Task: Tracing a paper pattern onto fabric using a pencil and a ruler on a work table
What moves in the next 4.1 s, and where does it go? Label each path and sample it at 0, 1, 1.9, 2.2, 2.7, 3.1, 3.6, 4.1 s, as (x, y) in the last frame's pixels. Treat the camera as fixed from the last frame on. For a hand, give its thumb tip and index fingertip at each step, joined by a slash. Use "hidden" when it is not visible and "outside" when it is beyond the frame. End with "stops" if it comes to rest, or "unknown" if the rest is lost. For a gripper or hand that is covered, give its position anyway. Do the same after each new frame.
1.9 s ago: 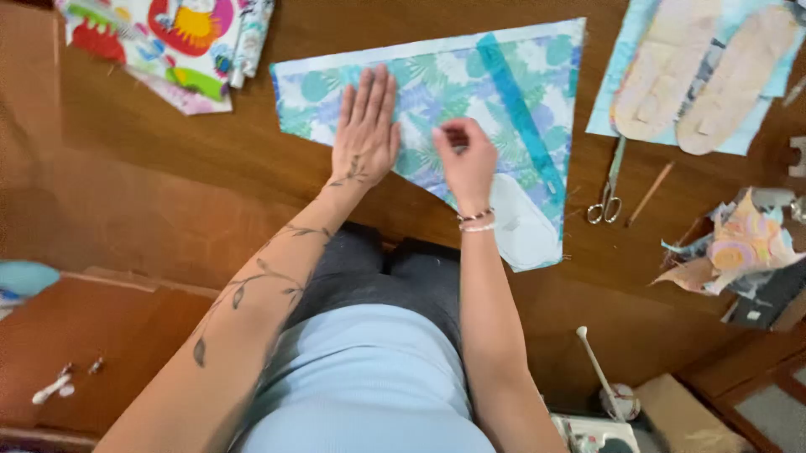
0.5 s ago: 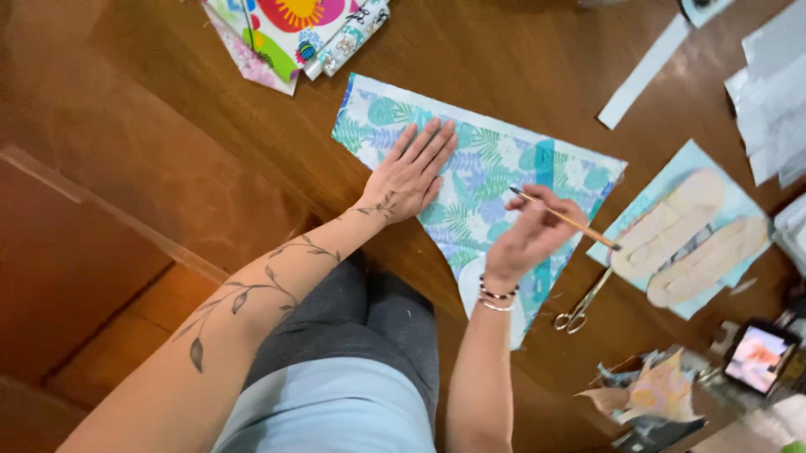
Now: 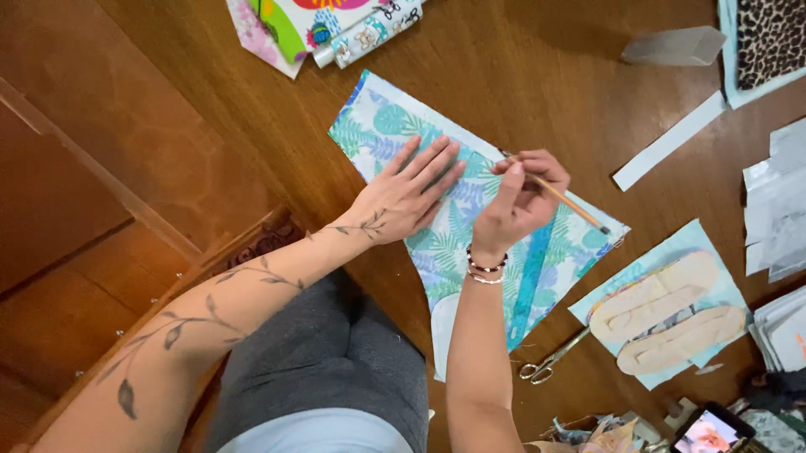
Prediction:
wooden pencil: (557, 194) (467, 151) (458, 155) (460, 156) (454, 156) (472, 161) (425, 238) (414, 233)
left hand: (442, 200)/(467, 163) (442, 193)/(441, 152) (440, 191)/(438, 153) (439, 194)/(437, 155) (439, 193)/(434, 160) (439, 193)/(438, 152) (401, 193)/(410, 165) (400, 189)/(406, 164)
right hand: (523, 164)/(528, 165) (438, 138)/(446, 137) (432, 138)/(440, 139) (434, 141)/(443, 142) (429, 140)/(437, 141) (441, 142)/(450, 143) (395, 216)/(401, 221) (392, 210)/(390, 211)

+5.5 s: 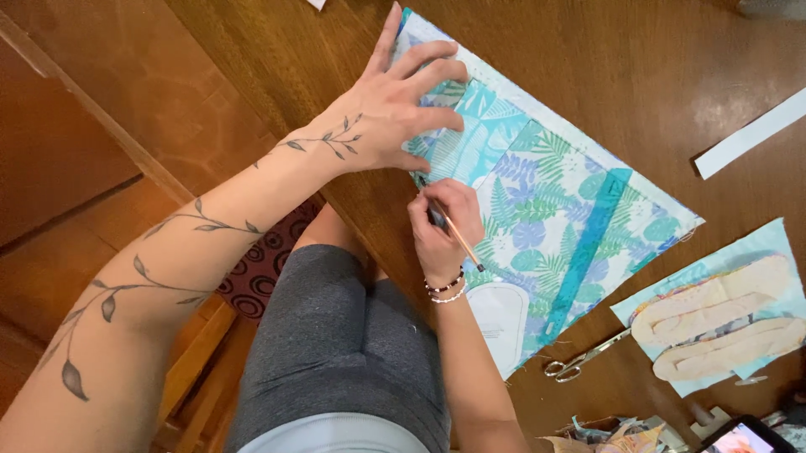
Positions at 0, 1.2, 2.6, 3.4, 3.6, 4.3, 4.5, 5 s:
wooden pencil: (453, 228) (503, 251) (578, 317) outside outside outside outside outside
small light blue fabric rectangle: (477, 136) (477, 136) (540, 260) (685, 430) (711, 443) outside outside outside
left hand: (423, 158)/(452, 127) (492, 184)/(476, 181) (521, 274)/(521, 256) (500, 343)/(515, 333) (504, 358)/(516, 345) (713, 419)/(720, 408) (744, 413)/(769, 405) (739, 388)/(776, 395)
right hand: (428, 193)/(426, 193) (473, 211)/(479, 216) (571, 303)/(593, 280) (673, 443)/(665, 436) (697, 452)/(692, 450) outside outside outside

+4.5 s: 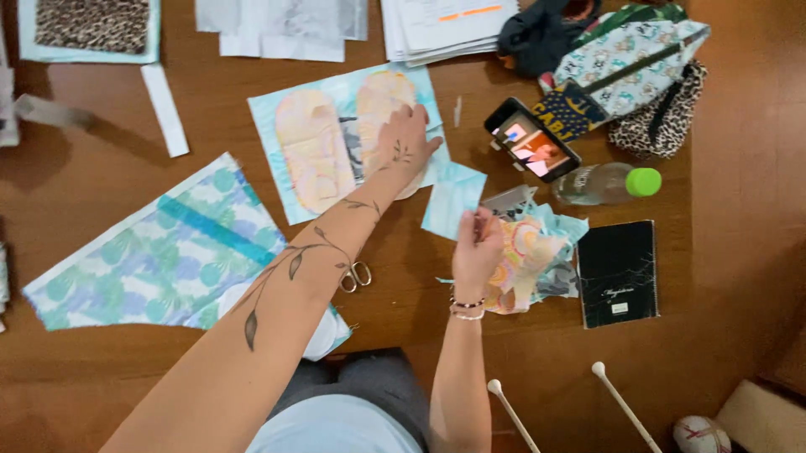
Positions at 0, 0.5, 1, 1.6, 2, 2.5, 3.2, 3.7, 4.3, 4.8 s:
wooden pencil: (477, 228) (493, 216) (463, 140) (440, 121) (471, 111) (478, 134) (504, 159) (467, 139) (439, 136) (461, 183)
small light blue fabric rectangle: (453, 200) (467, 190) (430, 141) (416, 133) (441, 116) (450, 132) (468, 156) (438, 140) (412, 151) hidden
peach patterned oval fabric piece: (388, 128) (383, 131) (364, 132) (362, 131) (364, 131) (373, 133) (363, 141) (358, 142) (351, 145) (375, 135)
bunch of light blue fabric pieces: hidden (408, 100) (408, 100) (408, 100) (408, 100) (408, 100) (409, 124) (398, 118) (382, 125) (416, 116)
left hand: (440, 142)/(423, 125) (407, 143)/(401, 122) (360, 144)/(374, 126) (366, 142)/(371, 123) (362, 144)/(386, 117) (403, 142)/(406, 132) (391, 120)/(413, 126) (352, 99)/(368, 118) (322, 111)/(342, 125) (354, 146)/(362, 128)
right hand: (470, 217)/(473, 215) (486, 202)/(487, 202) (450, 144)/(453, 144) (433, 130)/(438, 128) (461, 120)/(462, 122) (468, 137)/(471, 138) (486, 166)/(488, 168) (458, 143)/(460, 148) (426, 141)/(430, 148) (447, 181)/(447, 182)

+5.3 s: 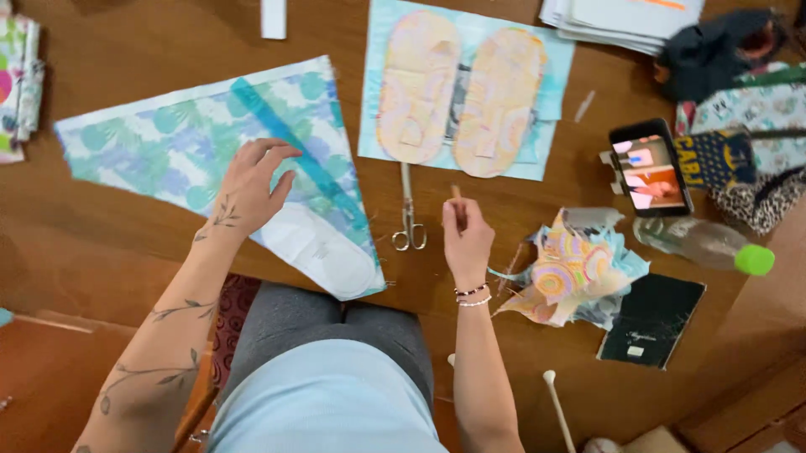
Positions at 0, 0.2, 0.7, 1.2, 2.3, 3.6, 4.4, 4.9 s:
wooden pencil: (458, 205) (389, 201) (328, 184) (438, 231) outside (311, 139) (318, 137) (317, 136)
translucent teal ruler: (296, 148) (296, 148) (286, 141) (426, 169) (434, 189) stops
white paper strip: (273, 15) (273, 15) (273, 15) (273, 15) outside (291, 118) stops
left hand: (290, 174)/(299, 155) (239, 190)/(245, 172) (209, 225)/(212, 212) (201, 208)/(201, 176) (209, 190)/(206, 168) (291, 132)/(270, 94) stops
right hand: (448, 206)/(448, 205) (378, 207)/(380, 209) (312, 202)/(325, 189) (418, 236)/(429, 236) (264, 25)/(283, 16) (295, 157)/(304, 154) (291, 151)/(312, 152) (290, 150)/(310, 151)

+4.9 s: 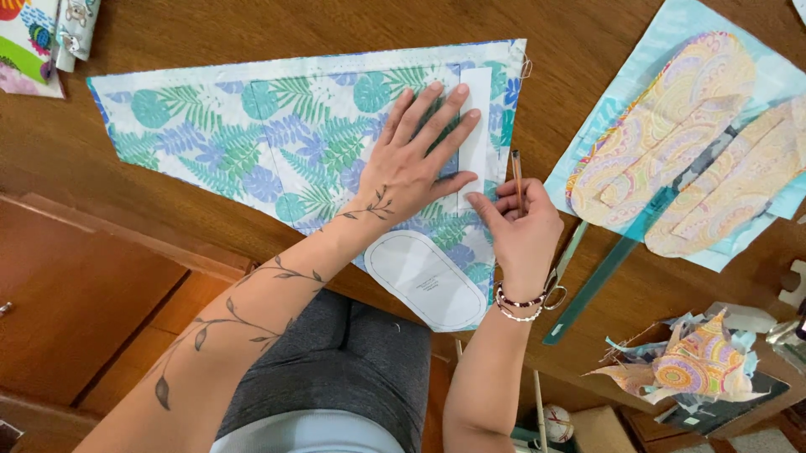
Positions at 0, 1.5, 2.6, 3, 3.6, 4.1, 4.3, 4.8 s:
wooden pencil: (518, 185) (527, 101) (527, 110) (534, 113) (537, 118) (528, 127) (525, 129) (563, 200)
left hand: (482, 173)/(478, 112) (474, 169)/(478, 103) (472, 154)/(476, 92) (473, 152)/(480, 89) (475, 166)/(480, 86) (478, 164)/(479, 86) (479, 164)/(477, 88) (486, 173)/(479, 94)
right hand: (470, 193)/(496, 199) (494, 72)/(505, 80) (491, 75)/(500, 85) (504, 76)/(509, 85) (503, 76)/(512, 78) (498, 79)/(503, 83) (498, 82)/(503, 85) (543, 151)/(553, 160)

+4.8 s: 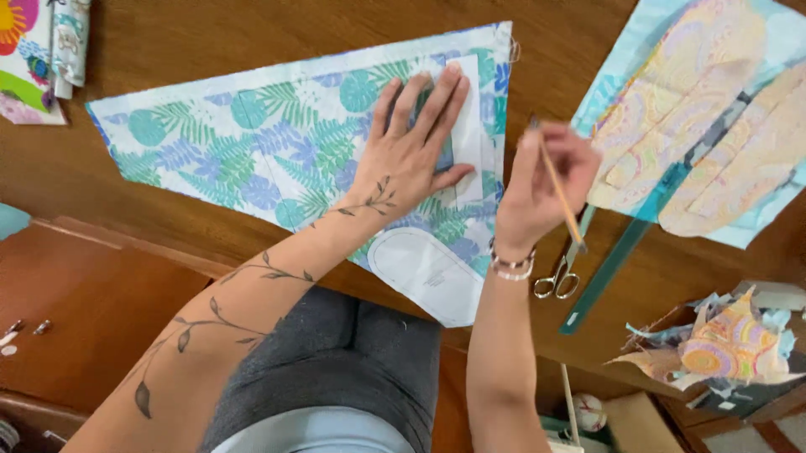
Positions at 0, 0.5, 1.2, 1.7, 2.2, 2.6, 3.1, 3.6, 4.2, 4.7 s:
wooden pencil: (558, 186) (506, 253) (504, 254) (514, 256) (518, 256) (513, 254) (605, 305) (574, 332) (532, 292) (531, 248)
translucent teal ruler: (626, 247) (626, 247) (626, 247) (626, 247) (626, 247) (626, 247) (635, 238) (644, 231) (462, 138) (462, 134)
white paper strip: (466, 131) (466, 131) (466, 131) (466, 131) (466, 131) (466, 131) (461, 126) (397, 110) stops
left hand: (481, 164)/(465, 83) (484, 199)/(470, 89) (491, 197)/(471, 91) (488, 197)/(471, 90) (487, 194)/(471, 90) (490, 196)/(471, 91) (472, 199)/(460, 97) (425, 166)/(379, 75) (485, 177)/(477, 107) (489, 180)/(481, 105)
right hand: (533, 137)/(545, 145) (475, 221)/(478, 220) (479, 222)/(481, 221) (495, 218)/(496, 219) (497, 217)/(499, 218) (495, 215)/(498, 217) (600, 280)/(637, 294) (600, 310)/(613, 304) (555, 257)/(538, 215) (499, 214)/(504, 212)

